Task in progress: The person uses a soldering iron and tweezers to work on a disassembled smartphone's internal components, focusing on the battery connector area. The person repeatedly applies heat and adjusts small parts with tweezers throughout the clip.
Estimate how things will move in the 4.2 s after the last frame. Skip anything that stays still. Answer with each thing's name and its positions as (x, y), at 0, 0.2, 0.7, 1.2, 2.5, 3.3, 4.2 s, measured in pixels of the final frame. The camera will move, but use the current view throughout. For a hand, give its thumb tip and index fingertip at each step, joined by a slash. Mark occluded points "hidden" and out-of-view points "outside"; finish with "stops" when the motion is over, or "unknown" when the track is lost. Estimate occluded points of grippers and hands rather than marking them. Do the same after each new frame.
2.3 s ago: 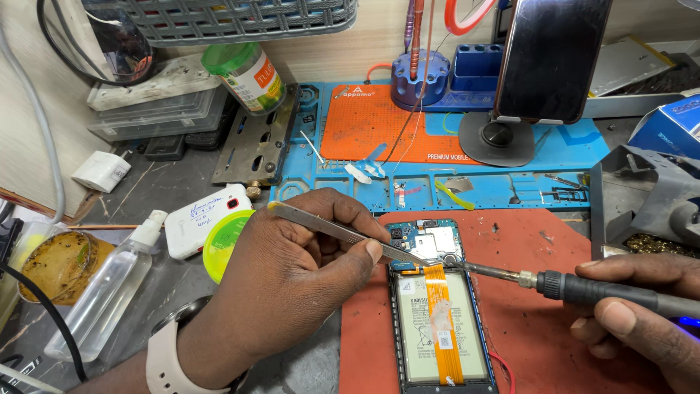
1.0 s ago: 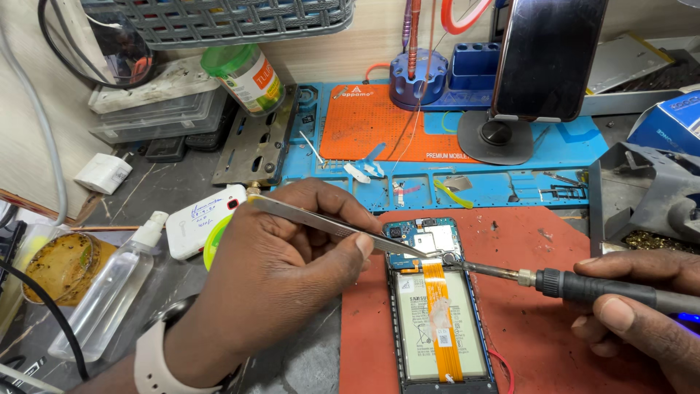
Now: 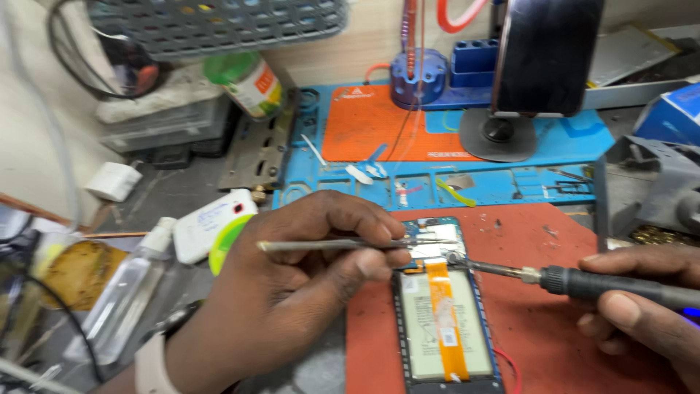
curved metal tweezers: (350, 244) (344, 260) (348, 244) (353, 245) (358, 244) (362, 246) (356, 233)
left hand: (380, 262)/(384, 244) (376, 270)/(370, 251) (370, 269)/(369, 237) (379, 267)/(371, 238) (384, 265)/(375, 237) (381, 266)/(374, 243) (373, 248)/(369, 231)
right hand: (614, 295)/(606, 268) (614, 297)/(609, 267) (604, 294)/(602, 265) (604, 294)/(599, 263) (600, 294)/(594, 263) (602, 294)/(596, 264) (614, 290)/(603, 260)

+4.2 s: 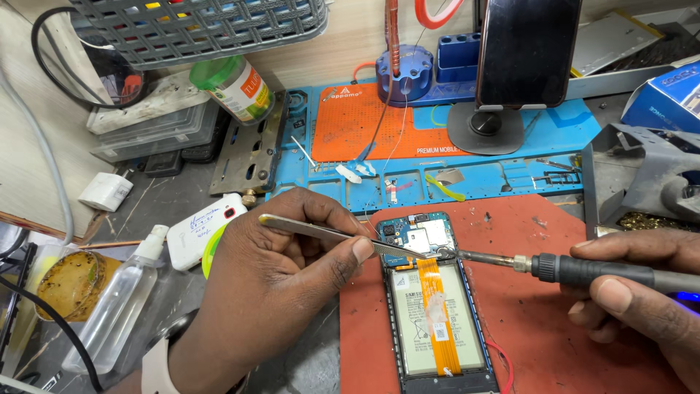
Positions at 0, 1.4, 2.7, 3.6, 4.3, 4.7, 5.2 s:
curved metal tweezers: (343, 236) (343, 236) (343, 234) (336, 232) (339, 225) (333, 224) (338, 227)
left hand: (360, 250)/(357, 234) (358, 246)/(354, 231) (358, 244)/(353, 230) (350, 238)/(345, 229) (347, 221)/(348, 226) stops

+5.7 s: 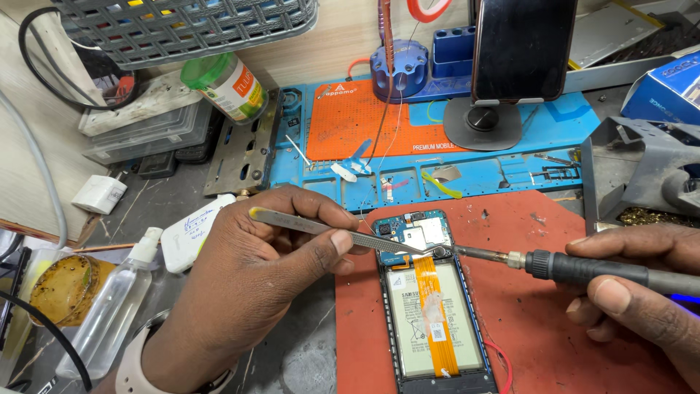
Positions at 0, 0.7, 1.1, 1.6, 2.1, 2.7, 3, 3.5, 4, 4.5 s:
curved metal tweezers: (337, 234) (346, 243) (343, 239) (345, 246) (338, 243) (331, 242) (328, 241) (294, 229) (301, 233) (312, 296)
soldering iron with black and grey handle: (577, 269) (580, 265) (582, 269) (582, 269) (582, 269) (582, 268) (583, 267) (583, 266) (585, 263) (598, 242)
left hand: (343, 237)/(349, 227) (342, 258)/(339, 247) (344, 253)/(340, 235) (341, 262)/(342, 229) (338, 260)/(338, 233) (330, 253)/(329, 228) (328, 252)/(329, 228) (292, 237)/(293, 201) (301, 239)/(296, 185) (329, 269)/(323, 196)
right hand: (604, 280)/(600, 249) (607, 277)/(596, 247) (612, 276)/(604, 250) (610, 278)/(603, 252) (613, 276)/(605, 251) (609, 276)/(602, 251) (613, 274)/(598, 247) (612, 274)/(601, 250) (619, 270)/(607, 251) (625, 269)/(616, 234)

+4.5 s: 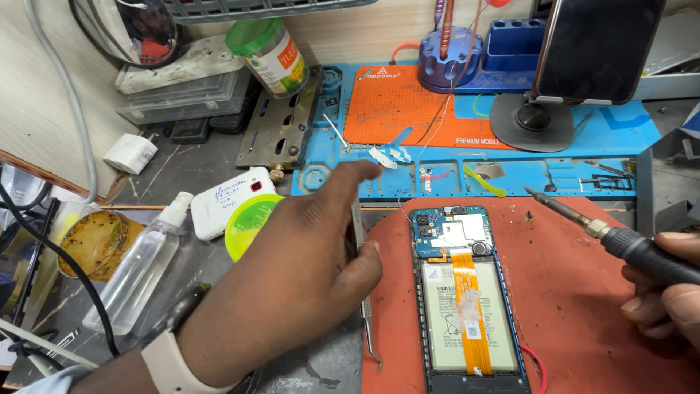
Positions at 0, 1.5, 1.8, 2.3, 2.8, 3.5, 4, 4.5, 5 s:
curved metal tweezers: (360, 274) (389, 220) stops
soldering iron with black and grey handle: (645, 255) (633, 263) stops
left hand: (374, 249)/(372, 174) (470, 292)/(461, 285) (467, 306)/(459, 295) (465, 317)/(464, 306) (473, 294)/(463, 292) (471, 284)/(462, 277) (467, 285)/(460, 280) (472, 286)/(471, 257) (476, 279)/(471, 267)
right hand: (673, 286)/(666, 248) (650, 290)/(652, 255) (652, 294)/(654, 258) (648, 297)/(653, 259) stops

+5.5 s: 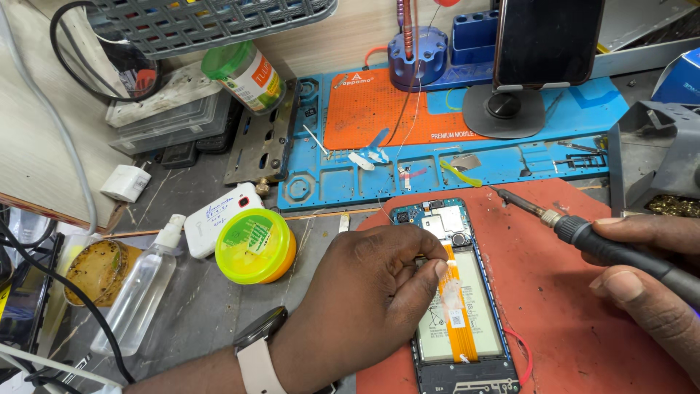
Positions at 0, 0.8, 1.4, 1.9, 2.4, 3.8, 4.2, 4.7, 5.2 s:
soldering iron with black and grey handle: (598, 243) (602, 250) (600, 291) (595, 296) (597, 295) (607, 279) (616, 254) (597, 300) (592, 296)
left hand: (439, 270)/(435, 265) (437, 273)/(434, 264) (438, 270)/(433, 260) (441, 270)/(435, 262) (439, 270)/(435, 259) (429, 271)/(424, 273) (426, 271)/(431, 256) (418, 283)/(431, 256) (411, 288)/(408, 282)
right hand: (613, 277)/(616, 236) (623, 281)/(619, 244) (644, 292)/(621, 270) (627, 297)/(612, 276) (643, 291)/(614, 269) (654, 281)/(632, 261) (649, 277)/(642, 249) (586, 319)/(600, 283) (583, 314)/(597, 275)

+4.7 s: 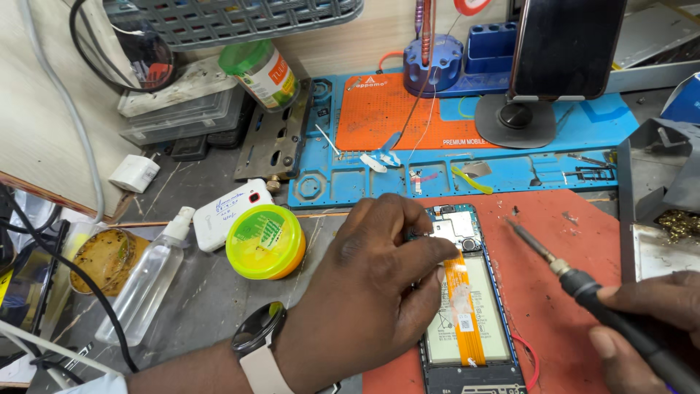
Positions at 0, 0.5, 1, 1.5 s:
soldering iron with black and grey handle: (602, 306) (598, 302) (599, 297) (602, 290)
left hand: (433, 281)/(447, 254) (426, 285)/(424, 280) (411, 271)/(424, 254) (412, 267)/(422, 246)
right hand: (590, 325)/(606, 290) (588, 320)/(604, 281) (589, 322)/(609, 279) (585, 318)/(610, 276)

